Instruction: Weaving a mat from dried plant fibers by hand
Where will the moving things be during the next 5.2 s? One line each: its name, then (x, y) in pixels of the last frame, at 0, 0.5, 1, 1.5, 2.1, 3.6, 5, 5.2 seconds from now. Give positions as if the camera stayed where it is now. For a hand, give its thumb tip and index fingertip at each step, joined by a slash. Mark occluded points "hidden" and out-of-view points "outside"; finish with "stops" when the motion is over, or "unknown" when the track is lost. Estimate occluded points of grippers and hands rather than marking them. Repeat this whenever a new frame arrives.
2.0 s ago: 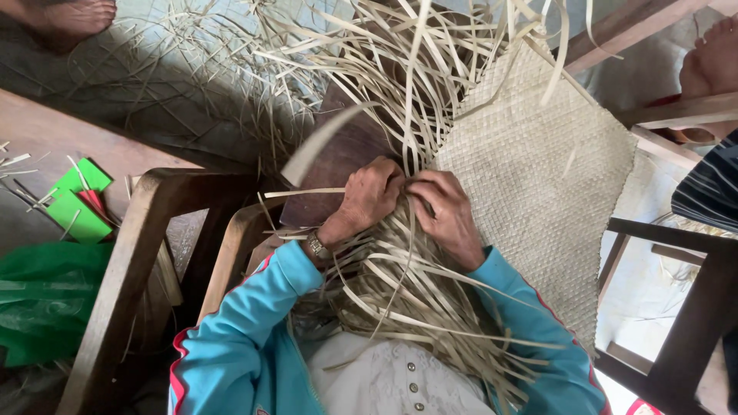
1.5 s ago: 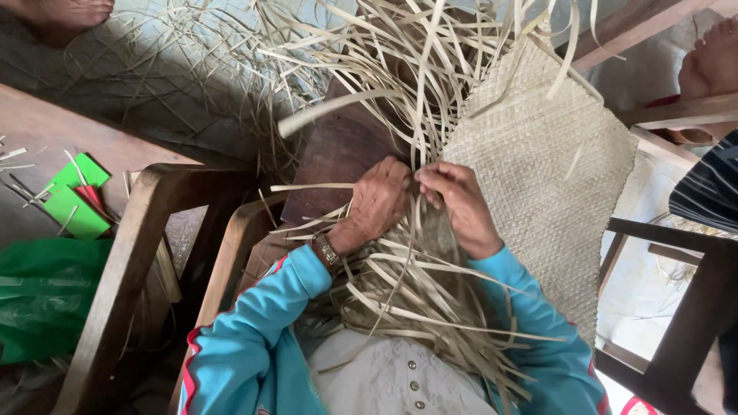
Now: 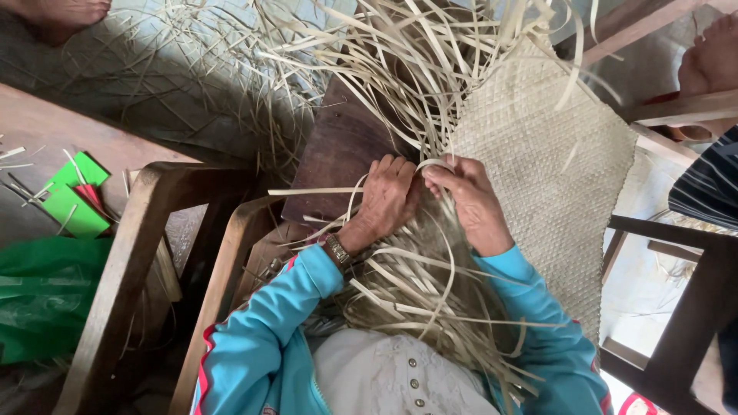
left hand: (418, 183)/(411, 181) (415, 178)/(409, 183) (422, 176)/(418, 173) (424, 178)/(421, 171) (419, 181)/(419, 173) (422, 171)/(419, 175) (404, 170)/(402, 174) (403, 171)/(402, 175)
right hand: (424, 171)/(421, 177) (434, 177)/(431, 177) (441, 187)/(445, 197) (435, 186)/(433, 186) (433, 184)/(432, 190) (647, 219)/(546, 238) (424, 196)/(429, 160) (421, 192)/(423, 170)

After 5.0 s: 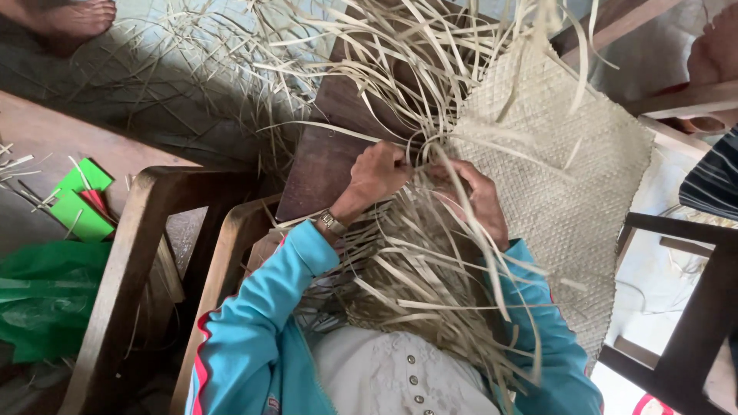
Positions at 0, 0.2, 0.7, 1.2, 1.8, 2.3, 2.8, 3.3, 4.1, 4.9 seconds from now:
left hand: (406, 172)/(404, 176) (405, 173)/(404, 176) (403, 185)/(403, 172) (403, 175)/(408, 176) (413, 174)/(410, 174) (417, 181)/(411, 175) (415, 176)/(414, 175) (421, 176)/(417, 173) stops
right hand: (426, 198)/(430, 161) (423, 194)/(425, 171) (417, 191)/(413, 155) (415, 194)/(412, 186) (420, 193)/(419, 192) (421, 172)/(416, 175) (427, 177)/(428, 171) (429, 190)/(431, 194) (438, 163)/(437, 156) (431, 177)/(425, 179)

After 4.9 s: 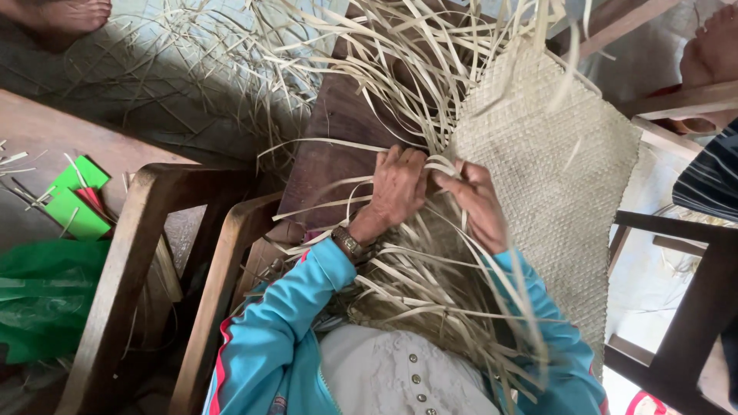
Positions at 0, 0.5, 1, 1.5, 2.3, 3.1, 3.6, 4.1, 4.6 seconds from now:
left hand: (422, 177)/(420, 172) (427, 177)/(421, 176) (429, 176)/(425, 169) (428, 169)/(420, 175) (424, 162)/(421, 160) (403, 161)/(395, 165) (406, 162)/(403, 167) (410, 161)/(409, 164) (417, 173)/(414, 166)
right hand: (428, 177)/(422, 179) (429, 168)/(430, 145) (440, 182)/(443, 186) (566, 162)/(526, 195) (425, 190)/(433, 187) (431, 171)/(437, 155) (421, 164)/(418, 159) (424, 183)/(426, 178) (420, 148)/(418, 156)

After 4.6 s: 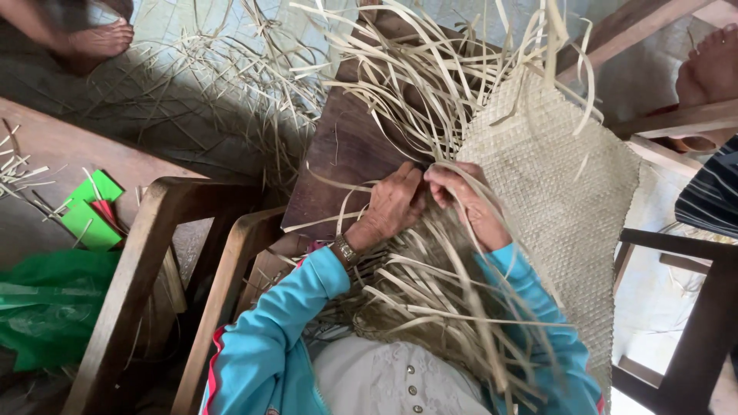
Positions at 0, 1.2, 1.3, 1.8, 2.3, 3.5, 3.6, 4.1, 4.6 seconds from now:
partly woven straw mat with loose fiber ends: (504, 213) (507, 216) (507, 216) (510, 215) (506, 218) (516, 219) (521, 224) (526, 221) (527, 219)
right hand: (427, 168)/(425, 176) (441, 206)/(452, 211) (441, 201)/(445, 208) (438, 167)/(433, 170) (462, 155)/(449, 154) (443, 202)/(441, 192) (442, 201)/(441, 194) (446, 193)/(450, 200) (447, 175)/(439, 179)

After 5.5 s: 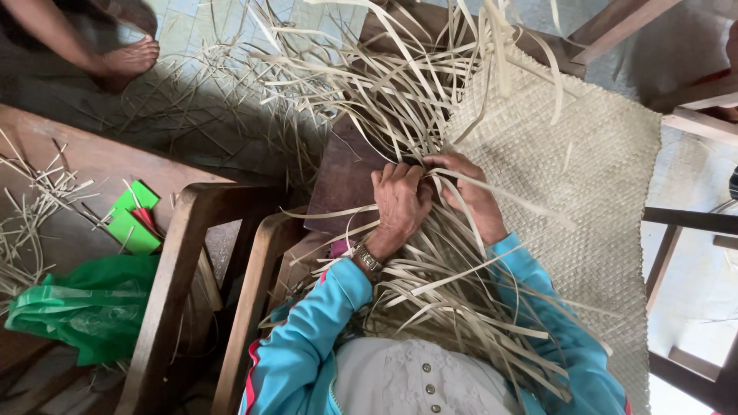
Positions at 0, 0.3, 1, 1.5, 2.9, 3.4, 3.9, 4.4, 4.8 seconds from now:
left hand: (425, 189)/(421, 181) (424, 183)/(418, 181) (425, 182)/(417, 180) (426, 189)/(415, 179) (407, 177)/(401, 184) (408, 188)/(406, 181) (406, 196)/(405, 182) (402, 183)/(406, 184) (410, 183)/(408, 182)
right hand: (441, 184)/(422, 156) (441, 189)/(431, 167) (478, 220)/(463, 202) (430, 194)/(434, 180) (431, 199)/(435, 177) (427, 200)/(430, 186) (424, 187)/(417, 171) (421, 190)/(418, 187) (425, 197)/(422, 191)

